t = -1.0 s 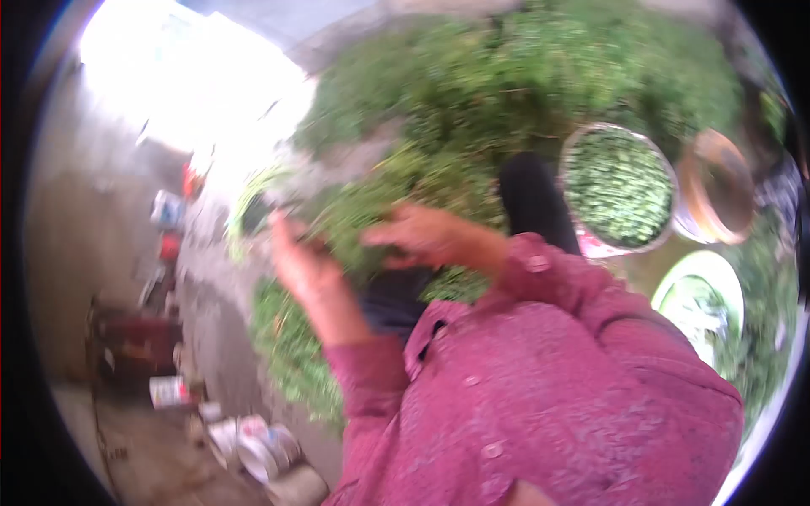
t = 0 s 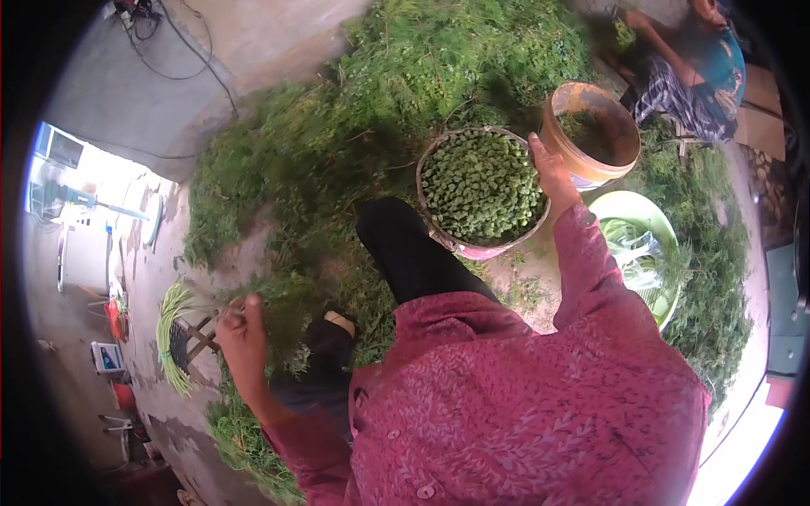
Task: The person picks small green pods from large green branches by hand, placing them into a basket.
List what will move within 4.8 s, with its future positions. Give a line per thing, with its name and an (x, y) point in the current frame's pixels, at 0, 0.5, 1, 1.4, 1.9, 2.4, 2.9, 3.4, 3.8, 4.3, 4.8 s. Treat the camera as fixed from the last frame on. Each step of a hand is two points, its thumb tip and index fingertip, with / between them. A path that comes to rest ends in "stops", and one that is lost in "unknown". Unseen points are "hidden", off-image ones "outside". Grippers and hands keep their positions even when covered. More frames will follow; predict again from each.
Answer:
leafy green branch: (281, 316) (241, 326) (234, 359) (231, 374) (235, 372) (239, 363) (238, 361) (239, 361) (239, 363) (238, 359) (268, 339)
handful of small green pods: hidden hidden hidden hidden (289, 381) (292, 371) (299, 362) (309, 351) (294, 354) (297, 344) hidden
left hand: (243, 299)/(244, 318) (200, 322)/(219, 330) (177, 367)/(192, 364) (178, 373)/(196, 372) (173, 371)/(185, 364) (171, 360)/(188, 362) (169, 370)/(191, 371) (167, 375)/(189, 376) (167, 374)/(188, 376) (174, 373)/(184, 364) (184, 358)/(197, 354)
right hand: (532, 137)/(537, 144) (470, 144)/(463, 147) (271, 353)/(262, 345) (270, 386)/(246, 363) (265, 378)/(260, 377) (265, 363)/(262, 365) (273, 353)/(272, 352) (291, 344)/(287, 345) (292, 372)/(276, 350) (286, 362)/(281, 357) (513, 146)/(512, 140)

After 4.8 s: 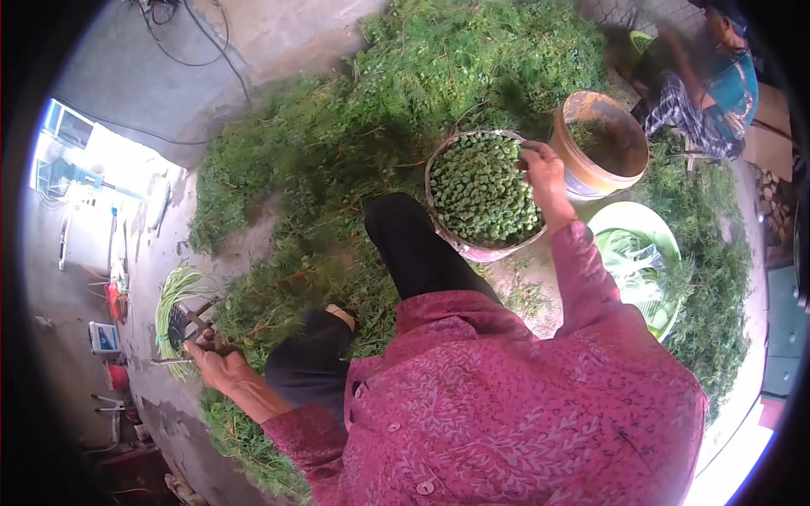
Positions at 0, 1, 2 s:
left hand: (183, 340)/(196, 336) (189, 360)/(197, 349) (195, 345)/(209, 342)
right hand: (522, 150)/(522, 144) (311, 324)/(305, 314) (285, 337)/(283, 325)

